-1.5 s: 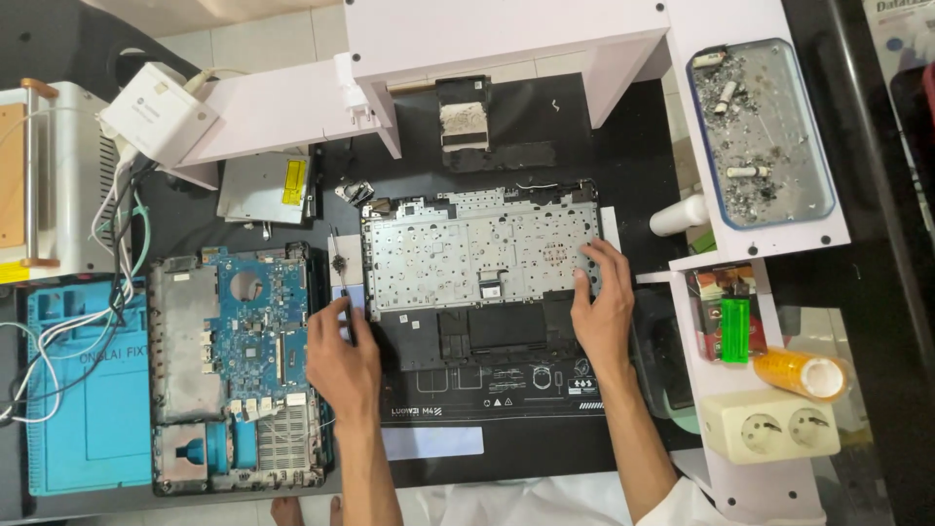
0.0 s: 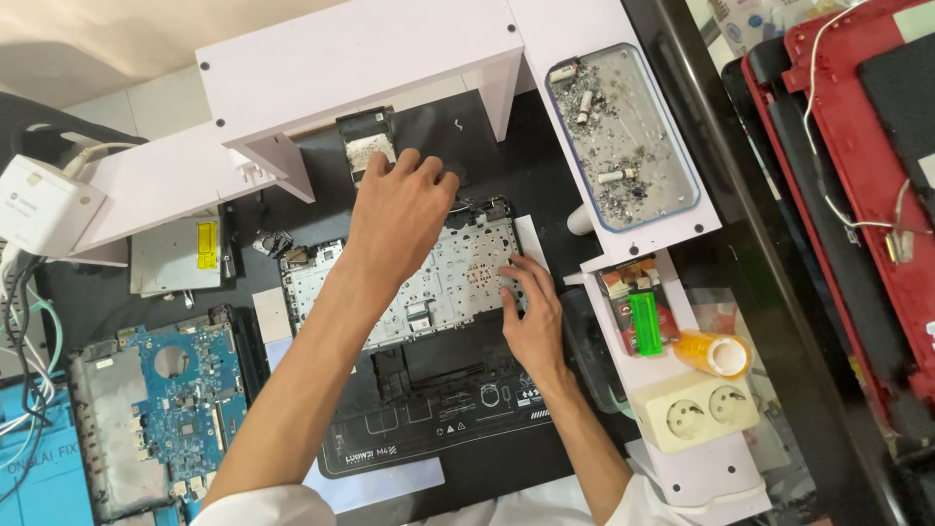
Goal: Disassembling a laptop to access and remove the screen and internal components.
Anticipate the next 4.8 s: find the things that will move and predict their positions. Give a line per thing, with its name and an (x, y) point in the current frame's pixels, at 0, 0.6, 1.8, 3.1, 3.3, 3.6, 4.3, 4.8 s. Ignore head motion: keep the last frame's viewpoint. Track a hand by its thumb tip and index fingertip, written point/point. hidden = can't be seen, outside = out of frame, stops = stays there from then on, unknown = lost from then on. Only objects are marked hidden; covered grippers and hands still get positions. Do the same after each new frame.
black-handled screwdriver with magnet: hidden hidden hidden (461, 248) (451, 255) (475, 273) (473, 202) hidden
left hand: (422, 203)/(434, 193) (478, 181)/(474, 190) (488, 176)/(487, 181) (458, 230)/(429, 230) (442, 237)/(418, 231) (469, 260)/(452, 252) (472, 178)/(449, 179) (459, 179)/(464, 175)

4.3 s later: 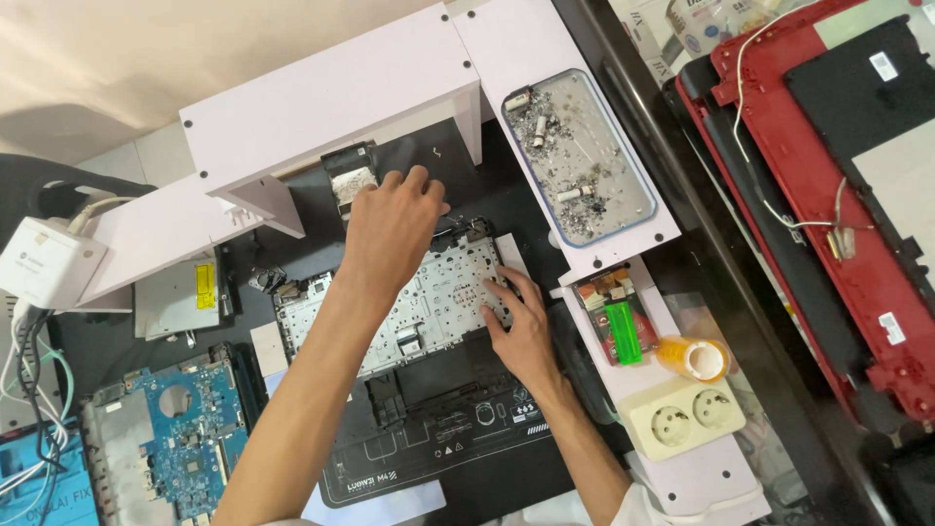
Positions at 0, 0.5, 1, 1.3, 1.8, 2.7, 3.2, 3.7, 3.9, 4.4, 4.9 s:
black-handled screwdriver with magnet: (444, 229) hidden hidden hidden hidden hidden (453, 205) (393, 286) (402, 335) (407, 366) (418, 370)
left hand: (443, 206)/(422, 209) (432, 208)/(436, 204) (470, 193)/(469, 196) (476, 188)/(477, 194) (467, 187)/(468, 186) (453, 193)/(463, 184) (429, 195)/(431, 186) (366, 287)/(360, 286) (376, 337)/(374, 331) (381, 366)/(381, 362) (399, 376)/(398, 376)
right hand: (483, 311)/(487, 284) (483, 310)/(487, 283) (483, 309)/(486, 282) (482, 310)/(486, 282) (482, 310)/(486, 283) (482, 310)/(486, 281) (487, 318)/(487, 292) (494, 335)/(500, 302) (479, 337)/(480, 311) (473, 346)/(468, 337) (465, 356)/(462, 335)

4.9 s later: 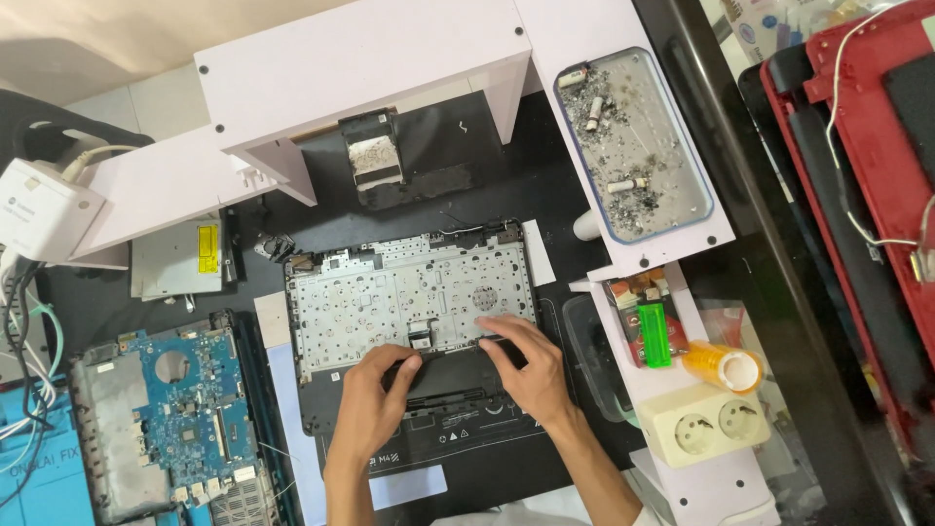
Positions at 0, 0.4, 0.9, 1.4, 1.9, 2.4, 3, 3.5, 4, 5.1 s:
black-handled screwdriver with magnet: (435, 354) (379, 315) (349, 328) (317, 333) (300, 365) (362, 299) (424, 241) (444, 230) (408, 206) (439, 226)
laptop palmrest with silver keyboard backplate: (415, 323) (415, 323) (415, 323) (418, 324) (421, 341) (421, 354) stops
left hand: (415, 358)/(413, 358) (355, 344)/(358, 341) (329, 362)/(328, 352) (304, 368)/(307, 364) (285, 398)/(287, 383) (337, 325)/(337, 319) (396, 248)/(395, 243) (417, 235)/(416, 232) (388, 225)/(385, 217) (409, 235)/(409, 230)
right hand: (485, 343)/(483, 321) (508, 326)/(520, 294) (489, 323)/(500, 277) (474, 326)/(478, 279) (481, 356)/(482, 318) (484, 366)/(485, 332) stops

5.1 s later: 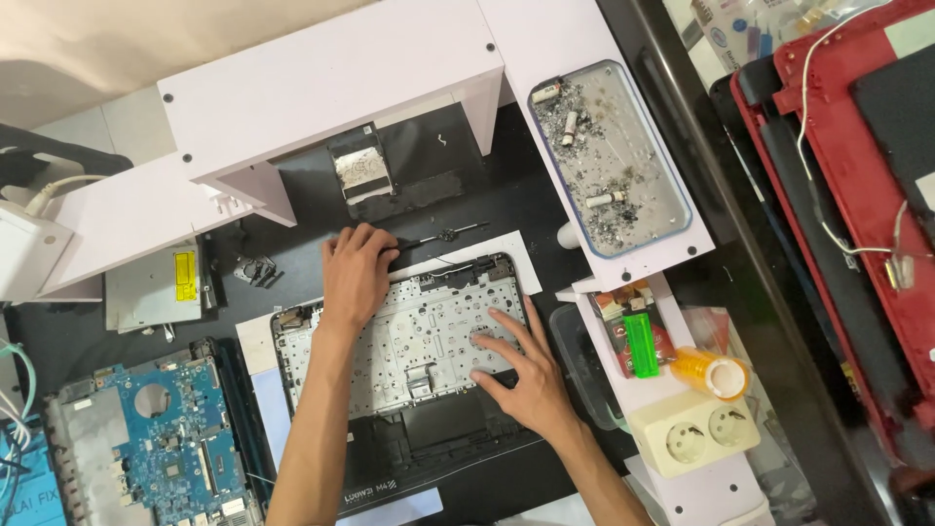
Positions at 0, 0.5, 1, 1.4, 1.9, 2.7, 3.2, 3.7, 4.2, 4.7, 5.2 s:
black-handled screwdriver with magnet: (422, 241) (388, 240) (447, 256) (464, 246) hidden hidden hidden hidden hidden hidden hidden
left hand: (392, 251)/(392, 247) (347, 247)/(350, 243) (416, 257)/(428, 249) (434, 247)/(443, 239) (486, 253)/(492, 243) (504, 253)/(510, 238) (512, 236)/(515, 233) (505, 242)/(506, 244) (517, 231)/(515, 233) (510, 231)/(515, 228) (496, 231)/(496, 236)
right hand: (476, 380)/(474, 344) (477, 378)/(475, 343) (477, 379)/(476, 345) (477, 377)/(477, 343) (477, 376)/(479, 344) (478, 375)/(481, 344) (477, 377)/(481, 344) (477, 376)/(481, 343) (478, 375)/(489, 329) (485, 338)/(491, 322) (490, 328)/(494, 323)

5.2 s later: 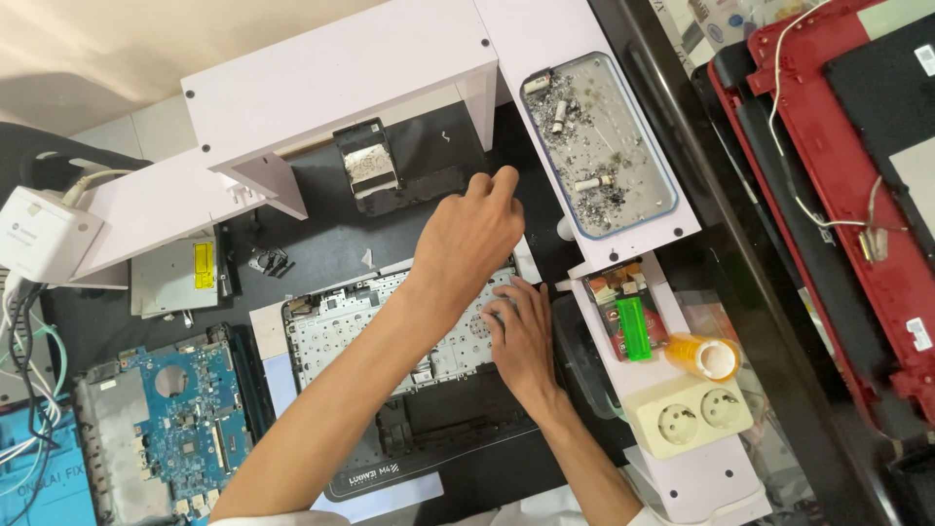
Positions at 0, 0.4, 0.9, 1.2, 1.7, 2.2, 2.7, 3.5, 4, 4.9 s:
black-handled screwdriver with magnet: hidden (419, 266) (395, 324) (369, 329) (253, 320) (249, 321) (260, 305) (230, 321) (250, 304) (225, 323)
left hand: (487, 220)/(486, 225) (405, 259)/(383, 256) (372, 320)/(362, 319) (342, 331)/(335, 335) (233, 338)/(230, 337) (229, 338)/(227, 338) (237, 317)/(237, 318) (209, 336)/(206, 338) (229, 315)/(224, 317) (204, 337)/(201, 338)
right hand: (487, 317)/(491, 313) (506, 304)/(506, 301) (476, 315)/(477, 311) (472, 314)/(473, 309) (343, 274)/(337, 266) (309, 275)/(299, 250) (304, 284)/(289, 270) (315, 269)/(307, 259) (290, 292)/(285, 275) (308, 269)/(308, 263)

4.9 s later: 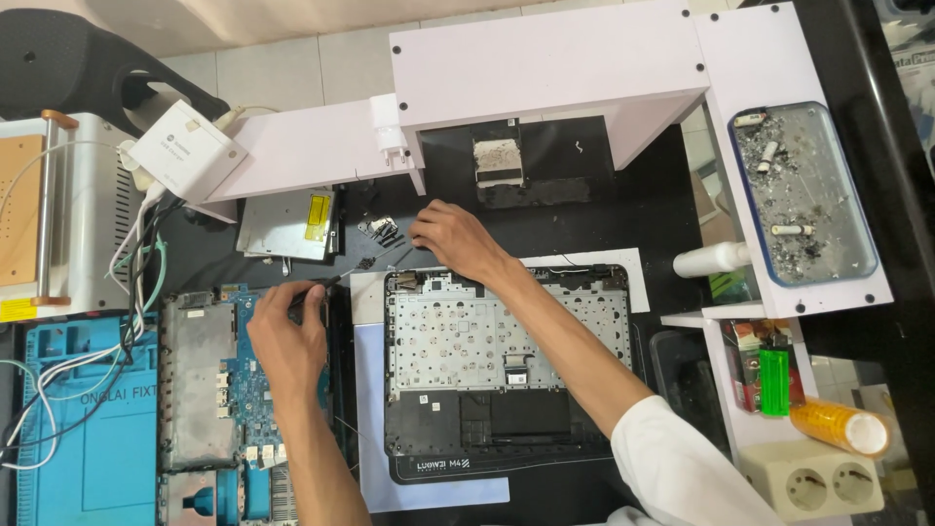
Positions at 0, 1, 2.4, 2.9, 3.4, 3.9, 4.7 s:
black-handled screwdriver with magnet: (339, 279) (342, 280) (353, 279) (337, 285) (353, 276) (356, 280) (318, 303)
left hand: (319, 288)/(313, 288) (322, 293)/(315, 293) (330, 288)/(324, 290) (315, 297)/(310, 299) (331, 287)/(325, 289) (333, 286)/(327, 289) (289, 320)/(285, 323)
right hand: (415, 244)/(416, 238) (404, 259)/(392, 231) (389, 269)/(383, 256) (406, 255)/(408, 248) (388, 269)/(379, 254) (402, 263)/(389, 259) (415, 243)/(403, 233)

